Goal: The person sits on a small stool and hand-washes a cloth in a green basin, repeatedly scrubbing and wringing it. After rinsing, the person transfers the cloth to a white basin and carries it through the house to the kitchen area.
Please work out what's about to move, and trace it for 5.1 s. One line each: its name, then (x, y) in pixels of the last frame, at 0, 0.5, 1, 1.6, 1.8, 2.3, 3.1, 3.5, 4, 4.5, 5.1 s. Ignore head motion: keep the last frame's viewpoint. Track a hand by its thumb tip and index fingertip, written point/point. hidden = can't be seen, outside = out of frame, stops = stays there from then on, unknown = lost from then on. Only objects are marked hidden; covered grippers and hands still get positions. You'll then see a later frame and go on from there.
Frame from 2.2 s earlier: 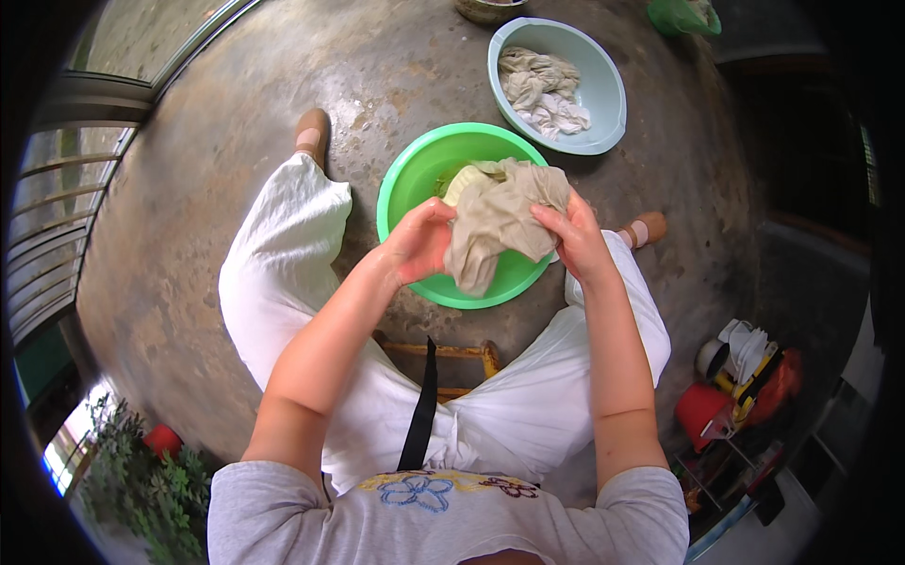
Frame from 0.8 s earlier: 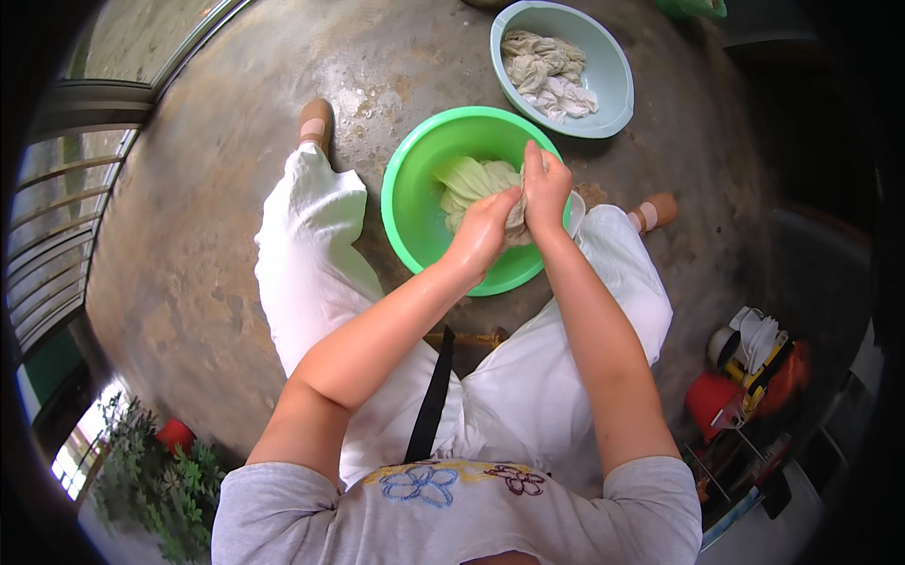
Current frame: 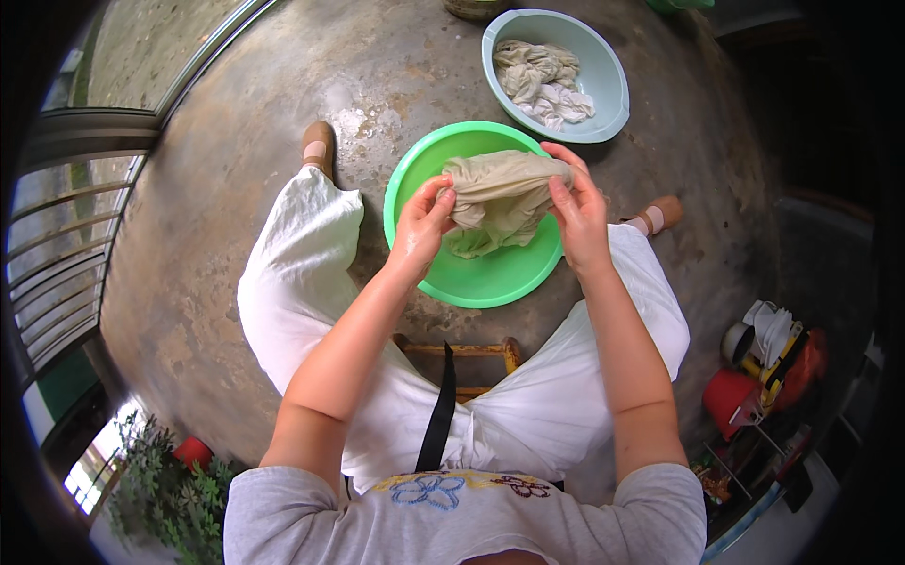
beige wet cloth: (501, 198) (502, 206) (487, 227) (471, 212) (479, 215) (486, 227) (471, 243) (478, 238) (469, 210) (480, 221) (463, 202)
left hand: (451, 188)/(464, 179) (463, 183)/(475, 194) (519, 275)/(492, 288) (455, 190)/(471, 196) (463, 208)/(477, 208) (471, 224)/(481, 224) (458, 191)/(493, 191) (456, 202)/(499, 211) (449, 191)/(491, 191) (452, 188)/(491, 190) (439, 173)/(487, 173)
right hand: (550, 175)/(541, 159) (459, 190)/(469, 210) (487, 203)/(483, 209) (451, 294)/(448, 279) (554, 215)/(554, 211) (550, 235)/(553, 225) (472, 179)/(488, 155) (499, 167)/(498, 168) (456, 202)/(467, 210) (495, 146)/(502, 148) (485, 169)/(479, 161)

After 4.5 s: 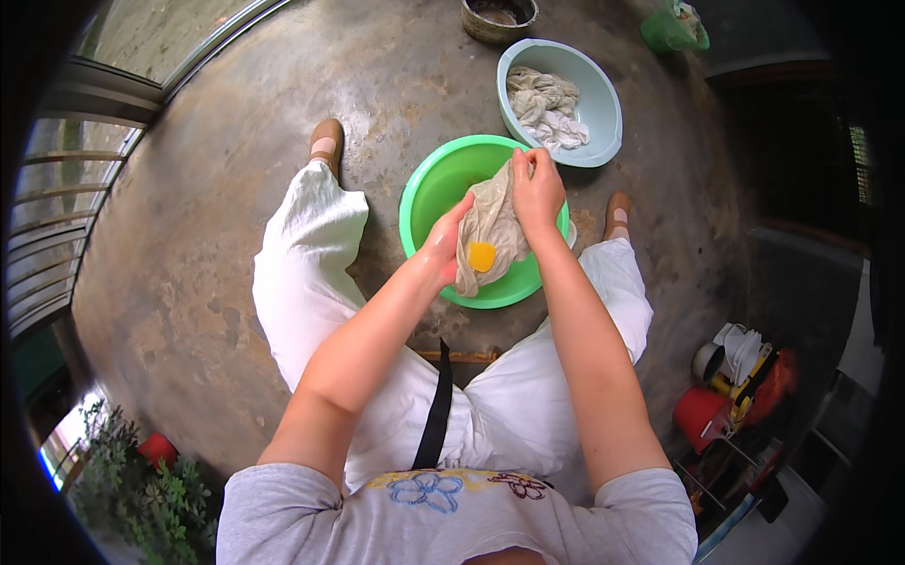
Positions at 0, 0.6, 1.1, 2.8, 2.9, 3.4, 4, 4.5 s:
beige wet cloth: (491, 226) (478, 206) (515, 201) (510, 222) (513, 227) (489, 212) (482, 215) (475, 221)
left hand: (468, 194)/(502, 199) (464, 177)/(501, 182) (478, 193)/(483, 196) (507, 238)/(513, 225) (518, 240)/(524, 226) (465, 212)/(456, 191) (448, 188)/(446, 177) (480, 199)/(496, 203)
right hand: (512, 159)/(516, 162) (499, 178)/(493, 171) (560, 178)/(533, 159) (479, 200)/(459, 200) (485, 194)/(477, 200) (545, 234)/(545, 230) (521, 194)/(517, 188) (505, 170)/(504, 195)

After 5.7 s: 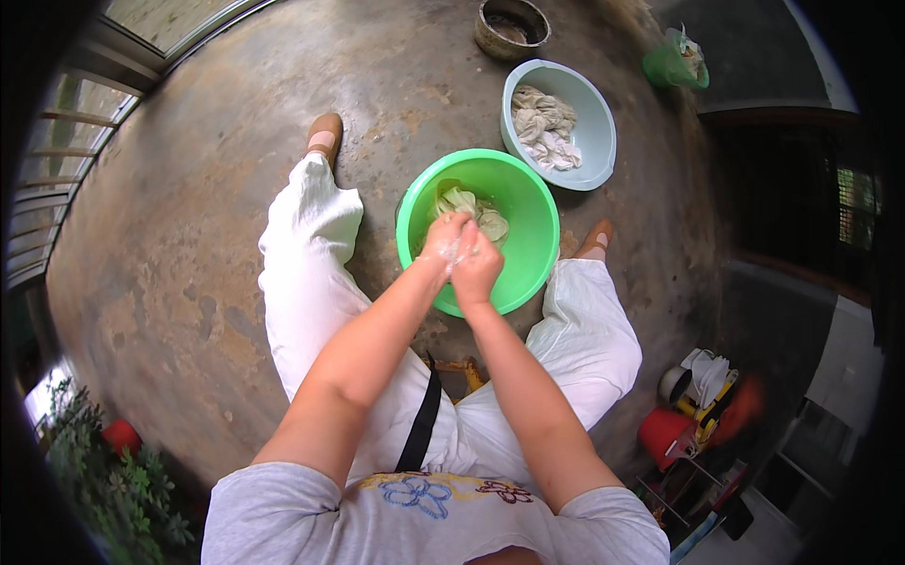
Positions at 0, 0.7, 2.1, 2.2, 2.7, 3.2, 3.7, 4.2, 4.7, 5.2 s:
beige wet cloth: (474, 216) (478, 224) (472, 211) (469, 214) (473, 223) (479, 232) (472, 220) (478, 247) (503, 232) (532, 214)
left hand: (476, 217)/(475, 222) (474, 212)/(479, 220) (470, 209)/(489, 210) (465, 212)/(483, 214) (449, 203)/(475, 215) (472, 224)/(482, 229) (449, 249)/(425, 220) (463, 234)/(456, 232) (476, 268)/(494, 236) (489, 139)/(500, 156)
right hand: (489, 217)/(480, 232) (467, 230)/(471, 237) (457, 237)/(482, 213) (464, 223)/(481, 211) (468, 232)/(470, 236) (502, 216)/(489, 225) (500, 210)/(501, 199) (465, 296)/(456, 292) (514, 203)/(501, 205) (549, 196)/(539, 181)

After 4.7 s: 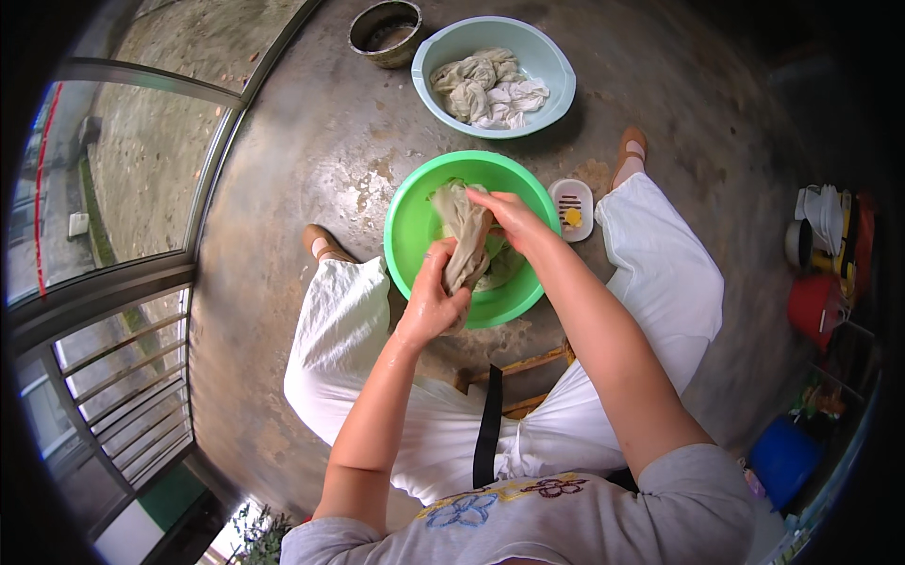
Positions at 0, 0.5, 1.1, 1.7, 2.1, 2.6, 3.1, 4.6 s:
beige wet cloth: (468, 237) (460, 214) (492, 235) (490, 236) (492, 230) (465, 230) (502, 234) (491, 236)
white slotted soap dish: (570, 209) (570, 209) (570, 209) (563, 202) (572, 211) (566, 164) (571, 190) (567, 178)
yellow soap piece: (571, 216) (571, 216) (569, 223) (563, 206) (571, 209) (560, 149) (576, 189) (574, 171)
left hand: (465, 285)/(463, 246) (388, 175)/(427, 168) (475, 239)/(474, 238) (474, 241)/(470, 242) (479, 245)/(459, 230) (515, 201)/(499, 176) (501, 253)/(487, 223) (430, 234)/(448, 224)
right hand: (475, 194)/(471, 201) (458, 188)/(444, 179) (571, 231)/(573, 213) (582, 212)/(587, 201) (587, 222)/(597, 217) (591, 173)/(593, 172) (580, 206)/(585, 209) (444, 234)/(442, 214)

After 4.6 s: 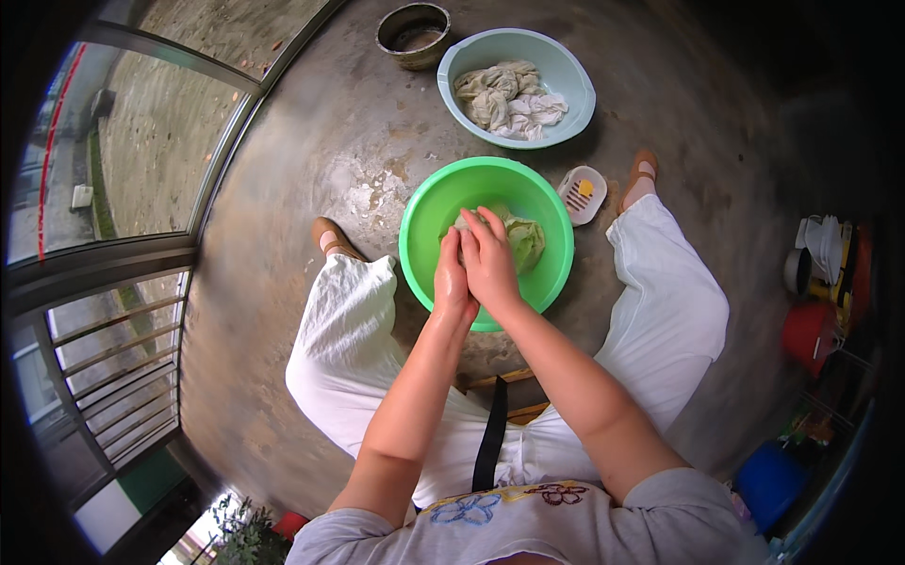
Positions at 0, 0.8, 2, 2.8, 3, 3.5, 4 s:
beige wet cloth: (512, 240) (472, 245) (513, 228) (472, 239) (478, 240) (490, 250) (465, 245)
yellow soap piece: hidden hidden (585, 185) (566, 202) (566, 202) hidden hidden
left hand: (453, 233)/(470, 225) (469, 230)/(469, 218) (483, 231)/(470, 234) (425, 229)/(443, 202) (454, 241)/(457, 229) (480, 225)/(495, 219) (486, 225)/(500, 231)
right hand: (466, 234)/(465, 214) (494, 216)/(496, 219) (589, 177)/(580, 183) (502, 193)/(487, 187) (486, 213)/(482, 190) (482, 200)/(491, 215) (476, 219)/(491, 237)

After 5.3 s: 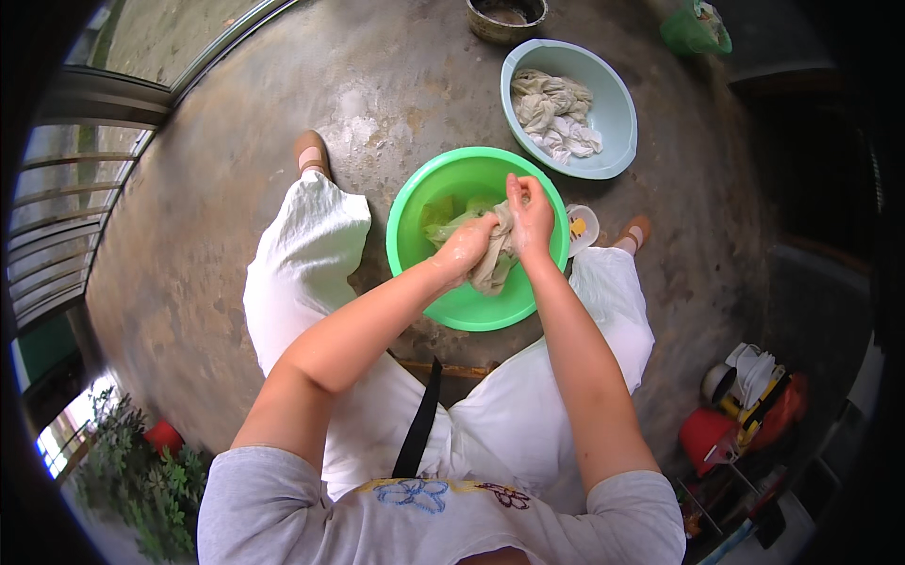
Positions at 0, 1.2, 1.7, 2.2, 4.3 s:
beige wet cloth: (485, 246) (477, 244) (499, 223) (471, 239) (478, 239)
left hand: (492, 211)/(508, 224) (489, 211)/(506, 222) (491, 232)/(487, 225) (466, 216)/(486, 216) (475, 212)/(493, 226)
right hand: (511, 178)/(516, 195) (494, 197)/(494, 215) (514, 204)/(508, 190) (481, 201)/(486, 212) (488, 187)/(492, 207)

